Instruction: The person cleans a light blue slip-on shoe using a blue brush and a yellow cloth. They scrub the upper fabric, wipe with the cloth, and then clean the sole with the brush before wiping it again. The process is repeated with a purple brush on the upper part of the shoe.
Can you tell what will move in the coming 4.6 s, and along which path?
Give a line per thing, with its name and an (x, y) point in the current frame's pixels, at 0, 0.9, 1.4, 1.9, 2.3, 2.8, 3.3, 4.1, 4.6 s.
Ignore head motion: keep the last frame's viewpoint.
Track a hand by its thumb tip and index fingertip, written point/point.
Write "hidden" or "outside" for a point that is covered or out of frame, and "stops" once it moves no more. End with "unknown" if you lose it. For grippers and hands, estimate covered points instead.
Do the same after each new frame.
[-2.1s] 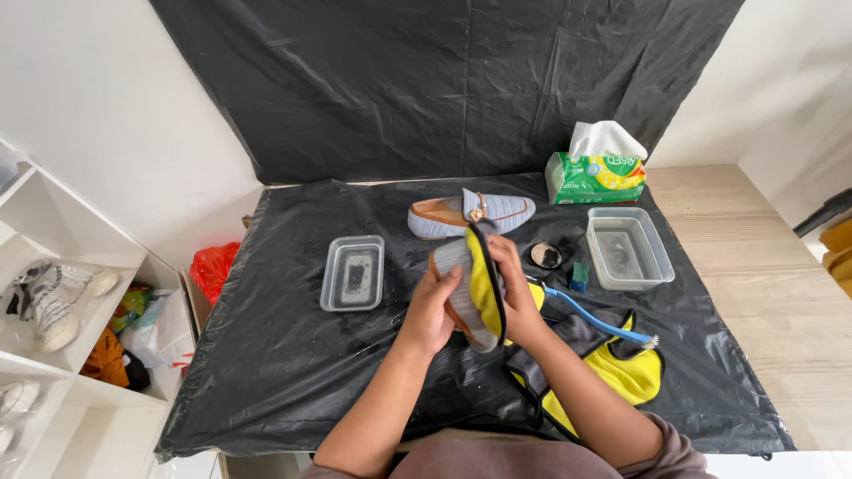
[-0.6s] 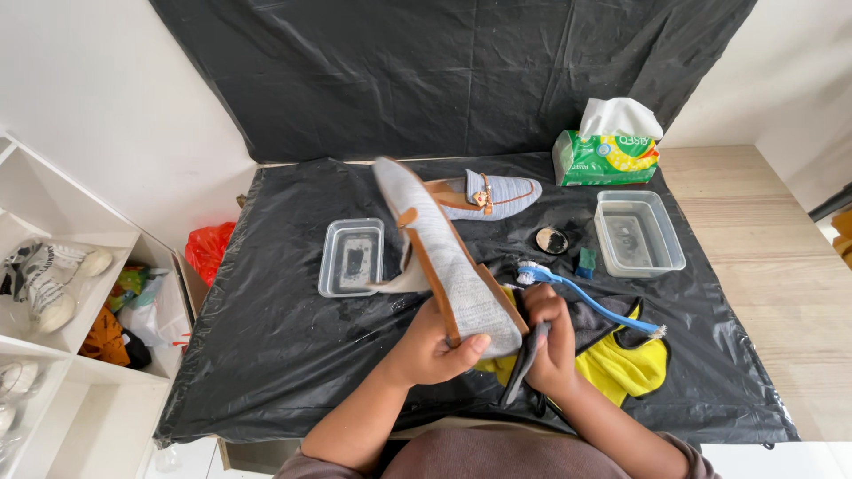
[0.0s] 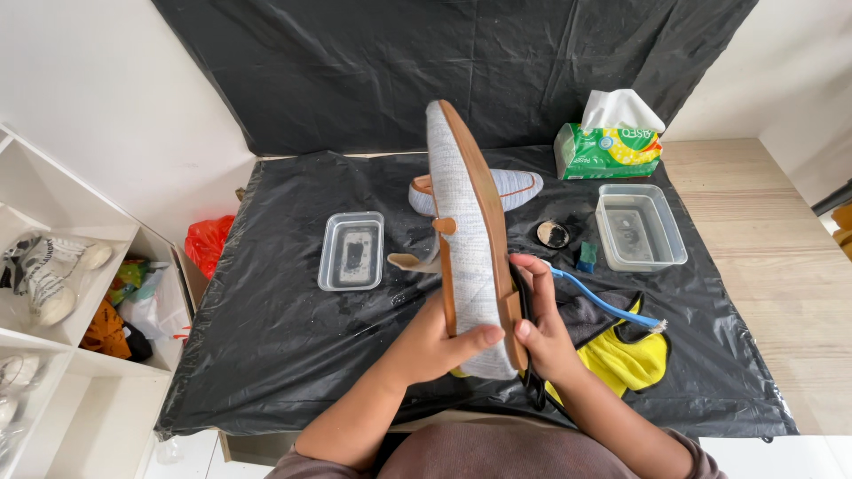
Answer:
light blue slip-on shoe: (469, 239) (423, 205) (422, 210) (430, 216) (438, 222) (446, 230) (470, 225) (464, 281) (480, 295)
yellow and gray cloth: (524, 326) (488, 308) (479, 342) stops
blue long-handled brush: (596, 299) (596, 299) (596, 299) (581, 287) (588, 265) (651, 258) (645, 254) (642, 252) (632, 264)
left hand: (501, 337)/(510, 311) (467, 288)/(473, 272) (464, 278)/(459, 276) (461, 280)/(456, 268) (465, 279)/(461, 263) (474, 285)/(461, 297) (468, 289)/(461, 285) (463, 285)/(462, 270) (491, 333)/(484, 348)
right hand: (520, 333)/(519, 261) (512, 335)/(492, 322) (500, 336)/(498, 306) (565, 296)/(574, 287) (591, 274)/(589, 275) (660, 275)/(650, 264) (653, 269)/(642, 264) (647, 272)/(643, 259) (636, 277)/(636, 273)

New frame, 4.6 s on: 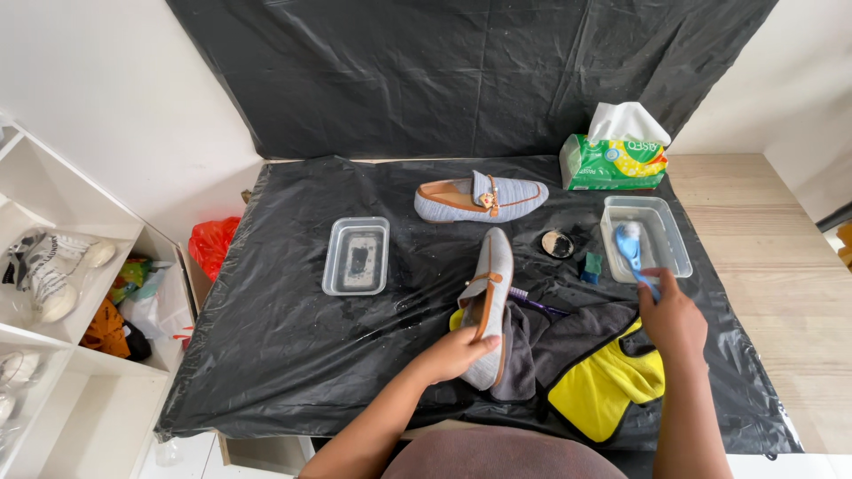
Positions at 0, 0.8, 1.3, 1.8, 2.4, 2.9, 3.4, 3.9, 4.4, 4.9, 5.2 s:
light blue slip-on shoe: (489, 306) (479, 258) (489, 272) (486, 261) (482, 254) (465, 248) (483, 309) (493, 290) (492, 283) (479, 277) (486, 285)
blue long-handled brush: (644, 279) (563, 283) (572, 275) (581, 282) (590, 255) (584, 293) (601, 309) (582, 271) (572, 268) (557, 274) (576, 272)
left hand: (499, 346)/(491, 360) (489, 301)/(462, 320) (488, 318)/(463, 333) (490, 314)/(466, 331) (492, 312)/(465, 331) (477, 267)/(458, 296) (463, 282)/(477, 284) (497, 284)/(493, 257) (491, 267)/(490, 242) (472, 256)/(471, 231) (479, 268)/(477, 239)
right hand: (646, 292)/(646, 288) (532, 296)/(551, 292) (530, 294)/(559, 286) (528, 303)/(560, 294) (536, 271)/(568, 269) (527, 307)/(556, 302) (551, 329)/(572, 316) (556, 272)/(566, 269) (549, 270)/(562, 267) (535, 278)/(548, 274) (543, 279)/(559, 270)

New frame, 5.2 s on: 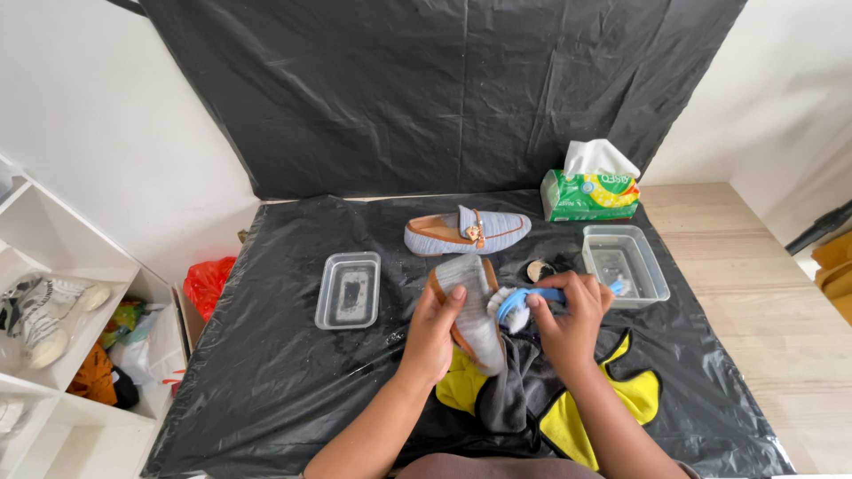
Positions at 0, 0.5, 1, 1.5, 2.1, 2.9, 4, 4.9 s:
light blue slip-on shoe: (473, 311) (458, 314) (457, 307) (455, 310) (450, 318) (441, 329) (451, 329) (456, 319)
yellow and gray cloth: (490, 389) (490, 389) (490, 389) (490, 389) (490, 389) (490, 389) (490, 389) (521, 326)
blue long-handled brush: (554, 295) (571, 300) (555, 293) (551, 294) (535, 283) (524, 305) (669, 294) (644, 286)
left hand: (465, 295)/(464, 269) (452, 286)/(453, 261) (453, 282)/(449, 256) (445, 282)/(441, 254) (446, 288)/(455, 269) (436, 293)/(447, 293) (440, 303)/(458, 299) (441, 285)/(451, 279)
right hand: (527, 304)/(542, 296) (513, 320)/(543, 308) (513, 308)/(534, 298) (509, 314)/(532, 304) (505, 293)/(527, 292) (504, 310)/(513, 316) (639, 284)/(648, 275) (588, 288)/(573, 288)

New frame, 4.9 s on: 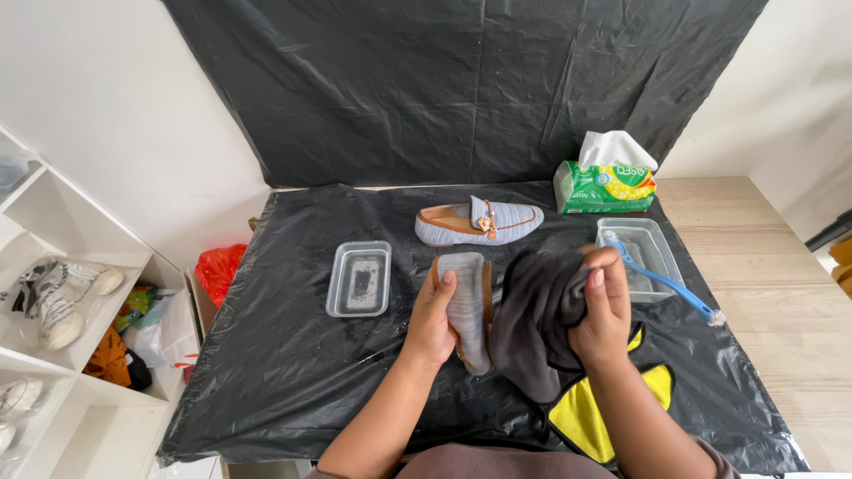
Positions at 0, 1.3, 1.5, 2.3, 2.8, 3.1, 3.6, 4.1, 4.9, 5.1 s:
light blue slip-on shoe: (467, 309) (459, 299) (459, 302) (454, 306) (454, 278) (455, 270) (470, 317) (448, 284) (473, 307) (476, 301)
yellow and gray cloth: (535, 317) (493, 380) (509, 354) (510, 333) (485, 320) (478, 298) (518, 344) (474, 297) (520, 310) (507, 302)
left hand: (453, 274)/(464, 269) (435, 264)/(448, 252) (437, 265)/(451, 252) (433, 276)/(442, 265) (461, 283)/(470, 272) (463, 280)/(473, 270) (462, 291)/(471, 279) (465, 284)/(471, 260) (462, 284)/(473, 269) (472, 287)/(482, 271)
right hand: (604, 280)/(588, 280) (492, 367)/(479, 367) (528, 325)/(518, 332) (514, 290)/(516, 294) (478, 321)/(483, 287) (495, 269)/(493, 233) (490, 260)/(498, 246) (505, 286)/(484, 269) (493, 301)/(484, 285) (507, 293)/(511, 265)

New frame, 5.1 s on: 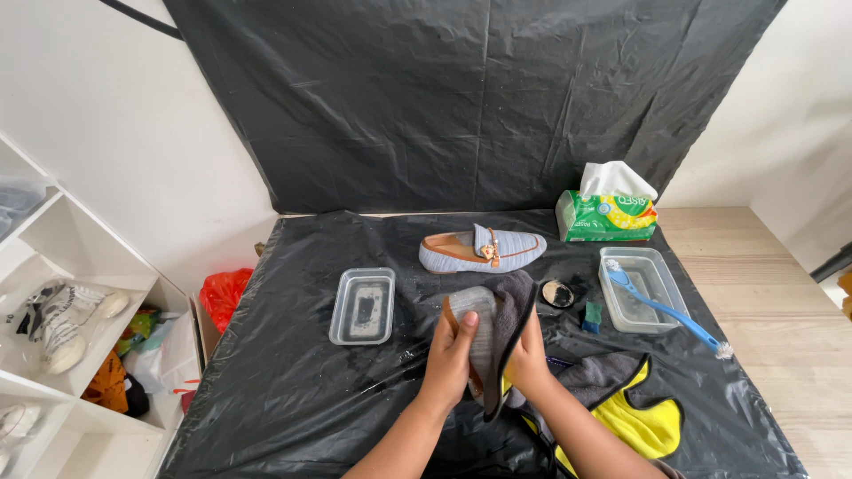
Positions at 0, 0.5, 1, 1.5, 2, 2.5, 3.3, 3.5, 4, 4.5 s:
light blue slip-on shoe: (477, 333) (483, 343) (469, 347) (457, 300) (460, 319) (482, 339) (482, 333) (488, 350) (466, 339) (441, 307)
yellow and gray cloth: (509, 333) (518, 335) (520, 360) (484, 333) (490, 353) (522, 352) (507, 348) (531, 346) (505, 394) (476, 335)
left hand: (473, 319)/(483, 301) (475, 318)/(485, 301) (455, 325)/(469, 308) (467, 308)/(475, 291) (448, 303)/(458, 288) (471, 319)/(485, 308) (482, 324)/(496, 307) (479, 329)/(495, 318) (454, 306)/(467, 303) (465, 305)/(468, 289)
right hand: (508, 324)/(512, 295) (504, 288)/(482, 271) (488, 338)/(483, 314) (500, 313)/(490, 288) (500, 340)/(505, 332) (523, 354)/(545, 343) (532, 309)/(512, 306) (529, 306)/(527, 279) (495, 350)/(490, 327) (477, 330)/(482, 295)

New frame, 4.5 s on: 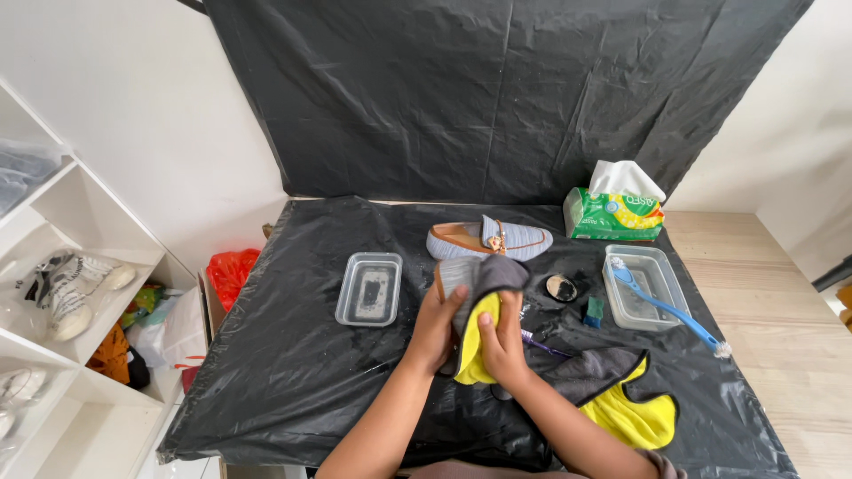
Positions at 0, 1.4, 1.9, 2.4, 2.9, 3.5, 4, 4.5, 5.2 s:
light blue slip-on shoe: (455, 286) (469, 324) (475, 270) (464, 275) (482, 263) (480, 294) (488, 340) (486, 347) (463, 351)
yellow and gray cloth: (483, 319) (529, 303) (477, 326) (486, 416) (467, 355) (502, 315) (519, 320) (519, 334) (515, 346)
left hand: (479, 284)/(482, 271) (447, 278)/(461, 268) (466, 249)/(477, 242) (431, 227)/(466, 228) (460, 246)/(473, 237) (478, 262)/(484, 247) (488, 272)/(504, 272) (494, 276)/(504, 275) (456, 281)/(461, 288)
right hand: (485, 314)/(492, 281) (527, 284)/(542, 275) (469, 322)/(473, 313) (479, 408)/(481, 404) (469, 335)/(473, 332) (489, 301)/(495, 290) (508, 305)/(513, 294) (506, 302)/(515, 293) (515, 314)/(526, 307)

